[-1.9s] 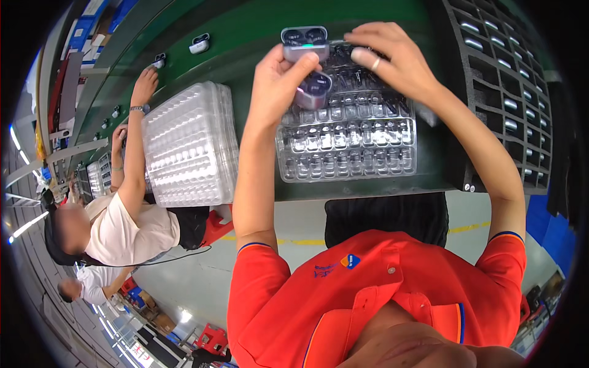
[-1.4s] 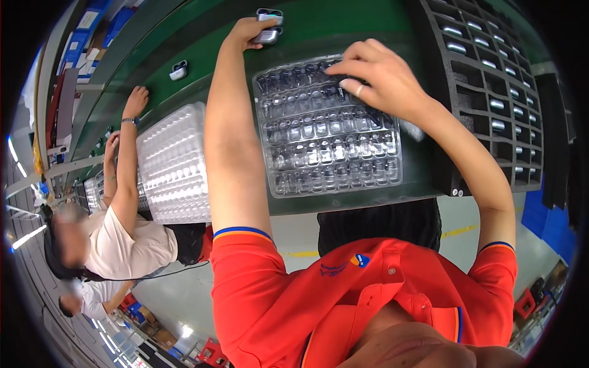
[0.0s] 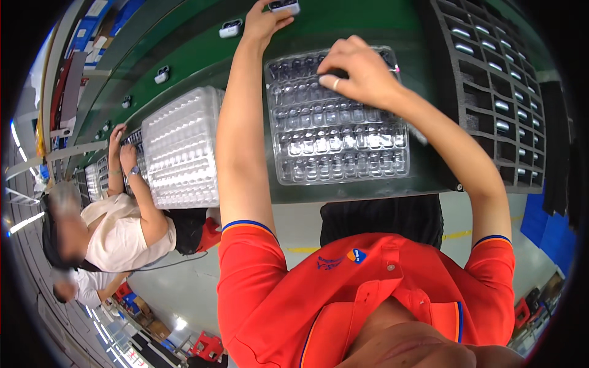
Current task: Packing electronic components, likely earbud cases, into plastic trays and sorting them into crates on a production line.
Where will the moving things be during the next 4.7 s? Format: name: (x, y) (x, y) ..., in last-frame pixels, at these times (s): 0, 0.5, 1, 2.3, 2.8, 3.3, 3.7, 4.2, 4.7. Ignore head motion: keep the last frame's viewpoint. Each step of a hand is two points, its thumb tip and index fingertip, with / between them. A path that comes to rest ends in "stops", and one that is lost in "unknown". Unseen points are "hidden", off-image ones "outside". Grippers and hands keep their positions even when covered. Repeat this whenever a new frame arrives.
gray earbud charging case: (283, 6) (169, 71) stops
gray earbud charging case: hidden hidden (497, 69) (392, 55) (300, 19) (271, 15) (230, 35) stops
gray earbud charging case: hidden hidden (438, 40) (353, 80) (286, 45) (264, 31) (313, 45) (288, 46) (281, 19)
left hand: (287, 10)/outside (282, 8)/outside (463, 48)/(458, 44) (384, 69)/(373, 51) (295, 23)/(289, 23) (271, 18)/(268, 28) (313, 54)/(307, 31) (289, 61)/(276, 35) (287, 20)/(279, 8)
right hand: (328, 79)/(326, 69) (332, 84)/(332, 76) (490, 64)/(488, 60) (393, 34)/(392, 26) (339, 9)/(341, 4) (319, 87)/(311, 77) (338, 57)/(330, 43) (300, 30)/(305, 25) (309, 84)/(297, 72)

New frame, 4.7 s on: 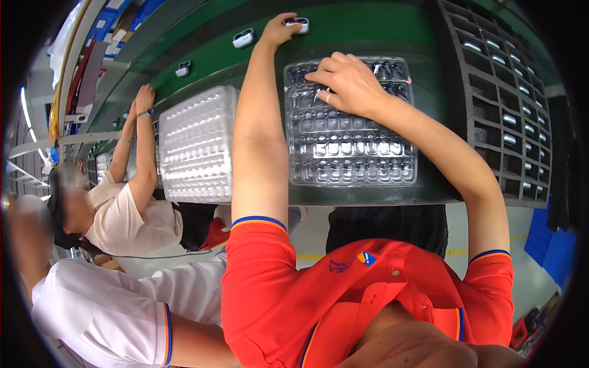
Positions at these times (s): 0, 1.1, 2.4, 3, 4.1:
gray earbud charging case: (296, 25) (211, 49) stops
gray earbud charging case: hidden (531, 150) (404, 119) (301, 130) (271, 30)
gray earbud charging case: hidden (518, 146) (389, 153) (304, 164) (256, 45)
left hand: (303, 27)/(295, 15) (495, 138)/(499, 126) (405, 137)/(393, 128) (318, 142)/(304, 142) (261, 26)/(251, 35)
right hand: (322, 92)/(312, 79) (522, 152)/(529, 141) (406, 124)/(409, 107) (313, 129)/(311, 119) (334, 74)/(321, 55)

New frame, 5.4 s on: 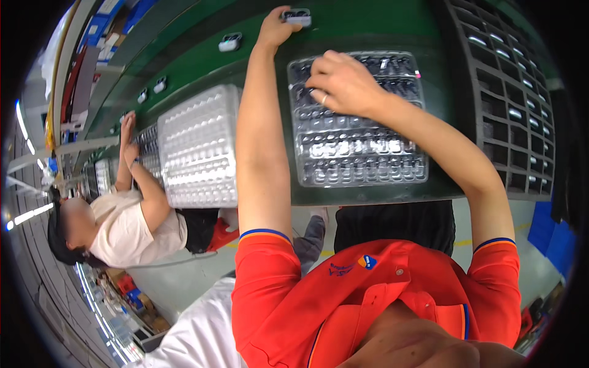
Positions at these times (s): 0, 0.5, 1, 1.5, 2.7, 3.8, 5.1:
gray earbud charging case: (296, 17) (430, 36) stops
gray earbud charging case: hidden hidden (528, 120) (533, 123) (463, 103) (290, 22) (273, 31)
gray earbud charging case: hidden hidden (525, 124) (530, 127) (454, 141) (285, 36) (316, 20)
left hand: (298, 26)/(288, 8) outside (507, 121)/(503, 101) (511, 112)/(502, 102) (442, 107)/(429, 84) (292, 20)/(289, 29) (317, 28)/(307, 7)
right hand: (317, 94)/(311, 86) (507, 95)/(506, 83) (519, 122)/(522, 108) (523, 117)/(525, 109) (441, 71)/(438, 64) (311, 119)/(300, 105) (317, 124)/(312, 113)

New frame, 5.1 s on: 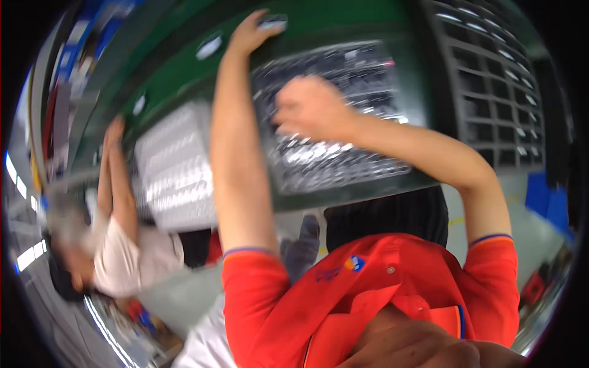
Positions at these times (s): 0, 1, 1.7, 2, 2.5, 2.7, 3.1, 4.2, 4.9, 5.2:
gray earbud charging case: (272, 22) (184, 72) stops
gray earbud charging case: hidden (510, 78) (517, 78) (502, 44) (352, 24) (326, 24) (304, 25) (243, 37) stops
gray earbud charging case: hidden hidden (456, 22) (433, 11) (341, 76) (315, 73) (267, 29) (358, 74) (277, 14) (250, 26)
left hand: (277, 29)/(264, 10) (435, 14)/(433, 11) (431, 13)/(422, 7) outside (348, 44)/(336, 38) (333, 44)/(316, 32) (272, 10)/(261, 15) (354, 89)/(338, 46) (275, 20)/(269, 10) (250, 31)/(239, 21)
right hand: (285, 130)/(279, 120) (492, 72)/(493, 63) (507, 67)/(505, 67) (481, 22)/(468, 23) (343, 29)/(341, 18) (324, 19)/(324, 15) (347, 104)/(338, 93) (360, 52)/(355, 41) (350, 117)/(349, 106) (341, 119)/(336, 103)

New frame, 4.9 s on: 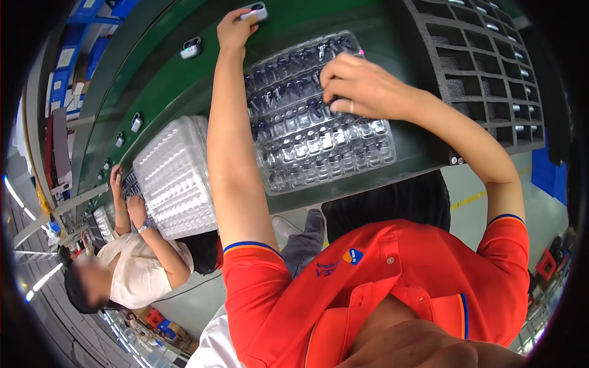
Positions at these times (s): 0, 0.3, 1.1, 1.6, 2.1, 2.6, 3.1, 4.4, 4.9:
gray earbud charging case: (255, 13) (232, 27) (179, 69) stops
gray earbud charging case: hidden hidden hidden (525, 120) (526, 109) (397, 53) (281, 13) (223, 31) (223, 31)
gray earbud charging case: hidden hidden hidden (502, 119) (386, 68) (340, 66) (283, 36) (269, 38) (269, 10)
left hand: (257, 18)/(250, 8) (234, 32)/(222, 23) (508, 118)/(507, 111) (523, 129)/(517, 121) (441, 60)/(443, 52) (394, 68)/(380, 56) (289, 26)/(286, 30) (280, 41)/(264, 11) (270, 14)/(260, 2)
right hand: (336, 109)/(334, 98) (327, 112)/(320, 97) (525, 119)/(525, 111) (515, 119)/(508, 99) (522, 104)/(517, 94) (402, 35)/(395, 25) (340, 33)/(336, 17) (264, 39)/(270, 28) (305, 109)/(301, 103)

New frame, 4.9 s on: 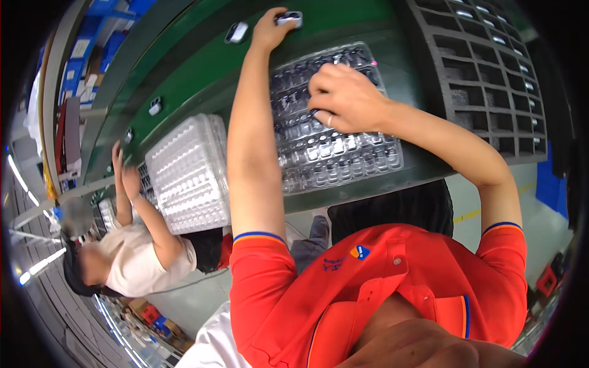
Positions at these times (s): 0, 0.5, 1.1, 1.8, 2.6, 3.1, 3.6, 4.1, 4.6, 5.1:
gray earbud charging case: (289, 18) (200, 70) (200, 70) (200, 70) (200, 70) (200, 70) (200, 70) (200, 70) (200, 70) hidden
gray earbud charging case: hidden (542, 154) (533, 143) (545, 137) (373, 41) (328, 32) (278, 30) (230, 33) stops
gray earbud charging case: hidden (541, 136) (543, 122) (544, 105) (387, 83) (293, 21) (265, 28) (326, 26) (275, 21) (257, 34)
left hand: (292, 23)/(282, 10) outside (524, 120)/(524, 115) (535, 87)/(536, 91) (383, 85)/(381, 69) (292, 9)/(295, 15) (261, 18)/(266, 7) (335, 53)/(320, 15) (283, 27)/(277, 13) (282, 8)/outside
right hand: (321, 113)/(319, 107) (342, 136)/(328, 107) (532, 147)/(531, 135) (546, 132)/(540, 133) (367, 47)/(368, 40) (325, 109)/(317, 100) (316, 89)/(307, 76) (332, 46)/(326, 29) (298, 124)/(291, 114) (339, 125)/(322, 97)

